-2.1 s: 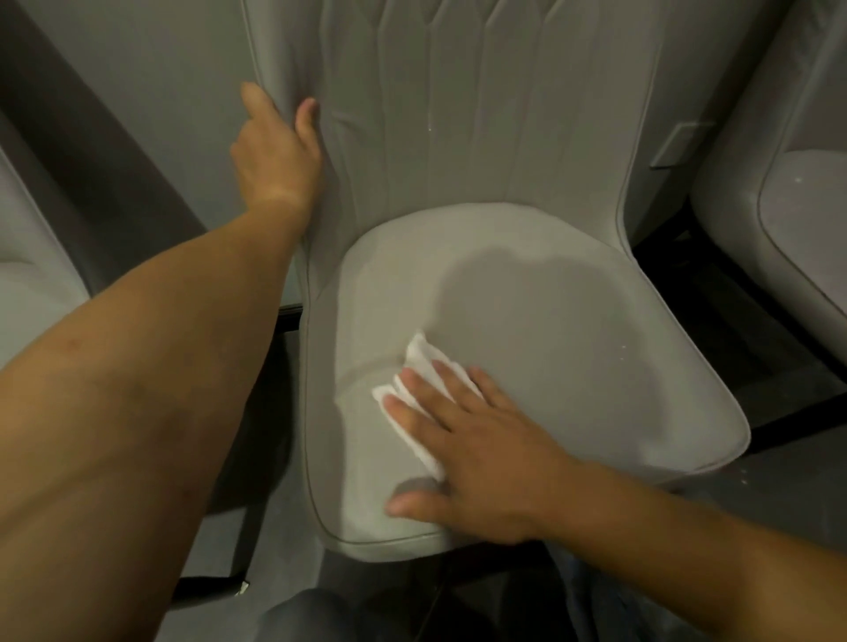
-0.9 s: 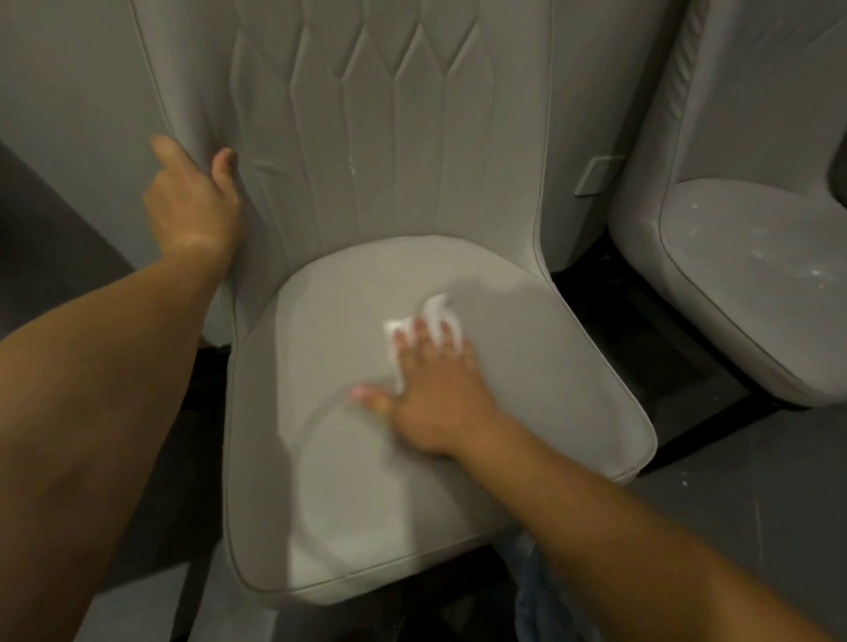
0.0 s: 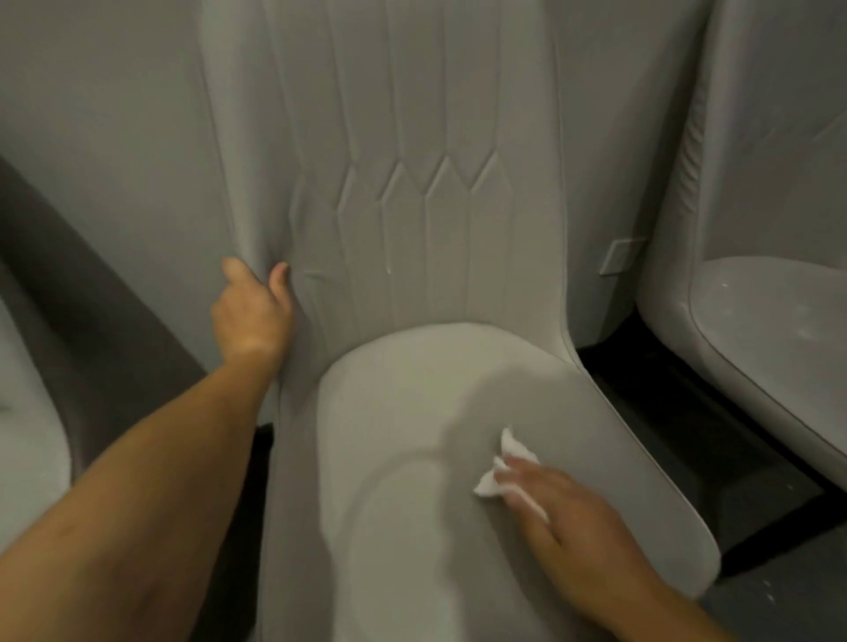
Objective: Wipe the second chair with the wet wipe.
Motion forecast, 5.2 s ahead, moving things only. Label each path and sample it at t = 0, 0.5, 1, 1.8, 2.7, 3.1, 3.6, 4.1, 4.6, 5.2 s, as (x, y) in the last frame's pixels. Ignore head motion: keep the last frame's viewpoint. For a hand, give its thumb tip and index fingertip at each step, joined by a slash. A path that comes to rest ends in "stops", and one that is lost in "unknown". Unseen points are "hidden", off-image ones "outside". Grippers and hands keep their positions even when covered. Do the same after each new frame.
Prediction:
white wet wipe: (510, 470) (315, 61) outside (224, 74) (359, 137) (379, 286) (345, 175) (269, 76) (332, 228) (424, 76)
left hand: (274, 264)/(239, 280) (276, 265)/(252, 288) stops
right hand: (507, 482)/(480, 479) (300, 117)/(302, 79) (267, 71)/outside (190, 145)/(185, 73) (316, 196)/(341, 127) (327, 291)/(373, 269) (366, 106)/(340, 131) (255, 163)/(259, 75) (303, 251)/(322, 222) (409, 129)/(413, 64)

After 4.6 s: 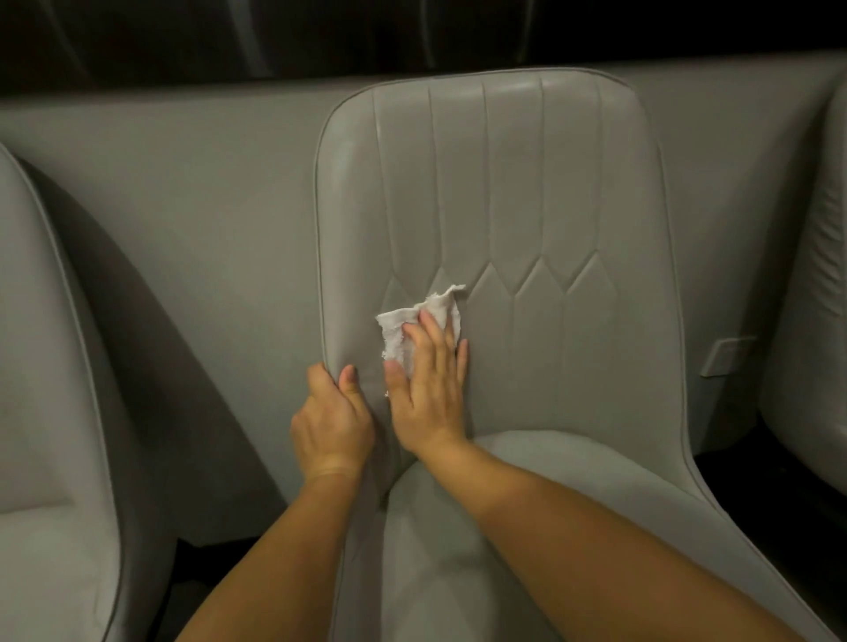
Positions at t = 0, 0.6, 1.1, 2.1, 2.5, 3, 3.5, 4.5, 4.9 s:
white wet wipe: (418, 331) (518, 185) (576, 302) (654, 313) (669, 399) (601, 463) (622, 481) outside hidden
left hand: (345, 367)/(336, 388) (342, 371)/(331, 389) (342, 371)/(330, 391) (344, 369)/(329, 392) (349, 370)/(323, 396) (386, 455)/(369, 463) (514, 508)/(491, 476) outside/(780, 129) unknown
right hand: (388, 355)/(406, 323) (500, 233)/(508, 175) (556, 356)/(559, 294) (631, 342)/(667, 288) (654, 448)/(671, 377) (571, 502)/(573, 455) (592, 504)/(622, 469) outside unknown

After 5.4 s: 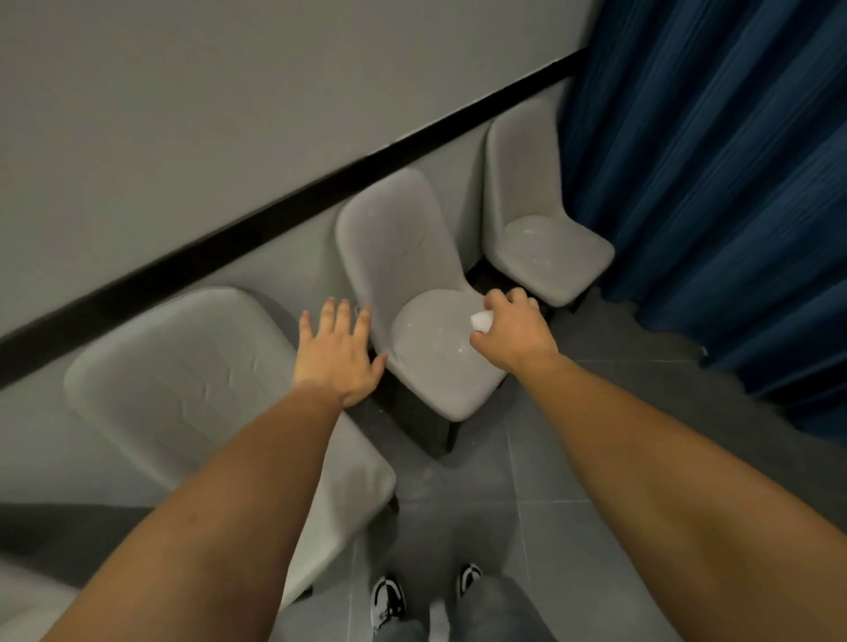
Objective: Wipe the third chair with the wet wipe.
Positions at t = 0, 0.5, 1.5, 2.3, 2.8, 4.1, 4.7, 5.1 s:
white wet wipe: (482, 322) (533, 276) (504, 250) (500, 262) (445, 315) (402, 334) (402, 335) (405, 345)
left hand: (383, 351)/(360, 305) (428, 306)/(402, 269) (464, 289)/(426, 274) (495, 294)/(459, 290) (441, 344)/(409, 348) (392, 345)/(377, 359) (387, 302)/(363, 309) (380, 303)/(361, 312)
right hand: (477, 331)/(489, 308) (530, 286)/(538, 266) (505, 257)/(501, 242) (503, 268)/(492, 256) (450, 327)/(436, 313) (405, 347)/(390, 338) (403, 350)/(388, 336) (408, 366)/(390, 346)

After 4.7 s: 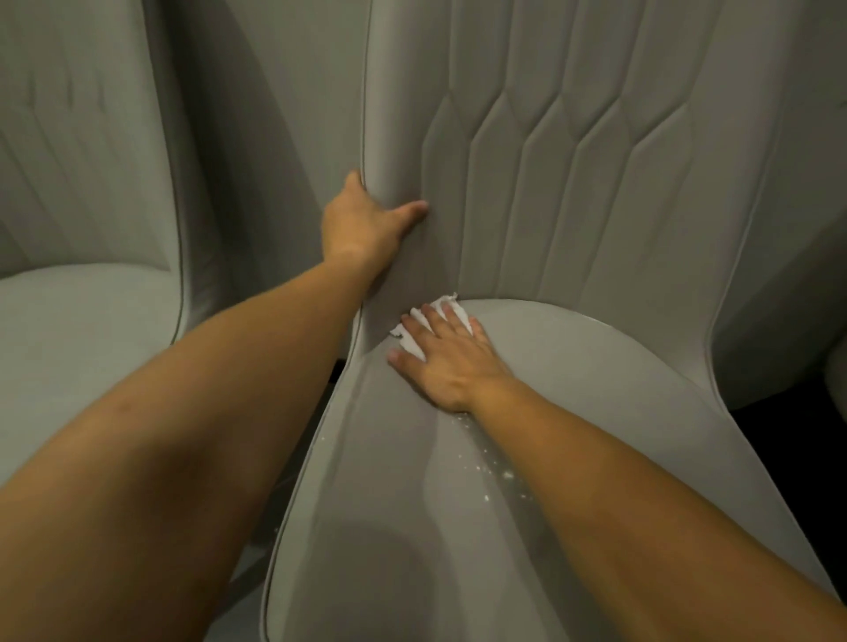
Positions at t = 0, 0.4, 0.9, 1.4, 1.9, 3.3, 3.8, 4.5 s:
white wet wipe: (429, 326) (403, 339) (352, 377) (444, 383) (497, 493) (345, 587) (750, 611) outside
left hand: (431, 200)/(380, 187) (417, 194)/(372, 195) (416, 193)/(375, 195) (415, 194)/(370, 196) (414, 194)/(366, 196) (417, 186)/(370, 185) (413, 197)/(359, 202) (407, 188)/(367, 210)
right hand: (392, 348)/(406, 310) (344, 374)/(383, 324) (300, 429)/(313, 376) (416, 443)/(409, 380) (492, 631)/(453, 494) outside/(321, 586) outside/(701, 583) (497, 53)/outside

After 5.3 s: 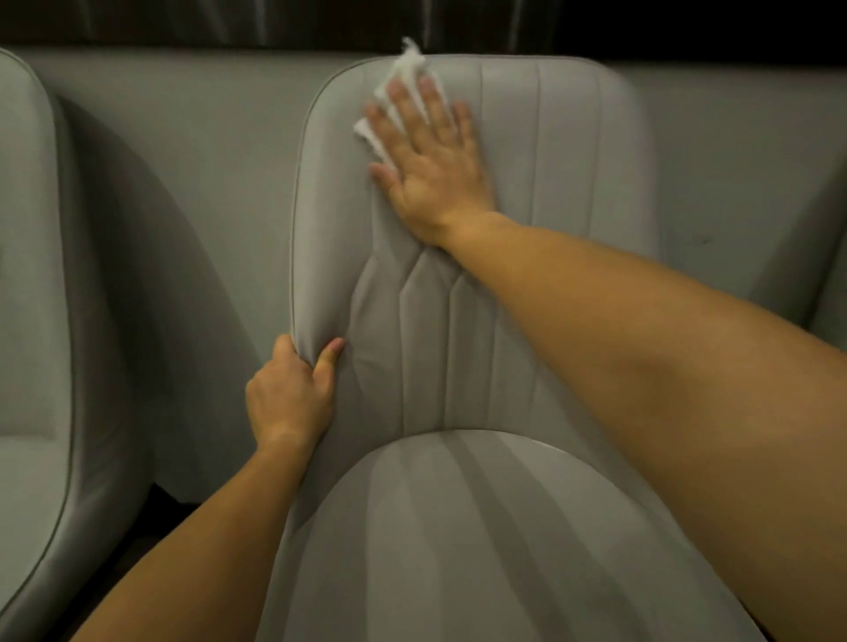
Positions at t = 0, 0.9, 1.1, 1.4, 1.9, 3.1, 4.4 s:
white wet wipe: (401, 102) (395, 51) (529, 69) (583, 84) (354, 214) (409, 243) (578, 391)
right hand: (376, 165)/(377, 104) (350, 109)/(366, 51) (477, 115)/(512, 54) (509, 108)/(566, 77) (332, 286)/(326, 224) (358, 294)/(376, 240) (589, 450)/(560, 399)

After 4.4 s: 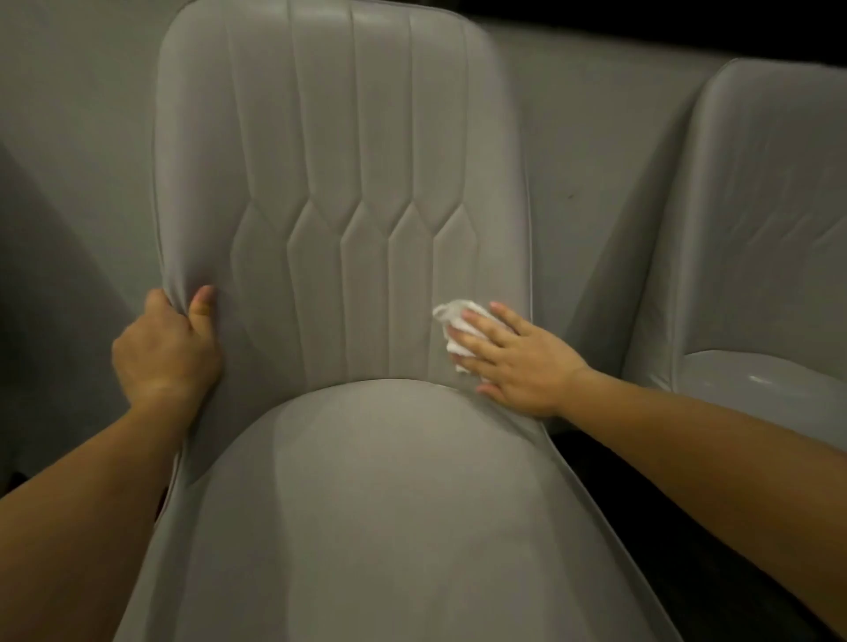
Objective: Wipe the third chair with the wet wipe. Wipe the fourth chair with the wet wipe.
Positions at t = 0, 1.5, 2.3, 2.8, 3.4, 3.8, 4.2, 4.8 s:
white wet wipe: (464, 331) (438, 386) (460, 401) (452, 406) (541, 348) outside outside outside
left hand: (205, 287)/(174, 321) (205, 285)/(168, 317) (209, 285)/(167, 319) (212, 290)/(168, 322) (437, 385)/(421, 328) outside outside outside
right hand: (475, 381)/(450, 340) (421, 409)/(417, 380) (427, 419)/(451, 394) (440, 421)/(451, 403) (543, 357)/(545, 344) outside outside outside

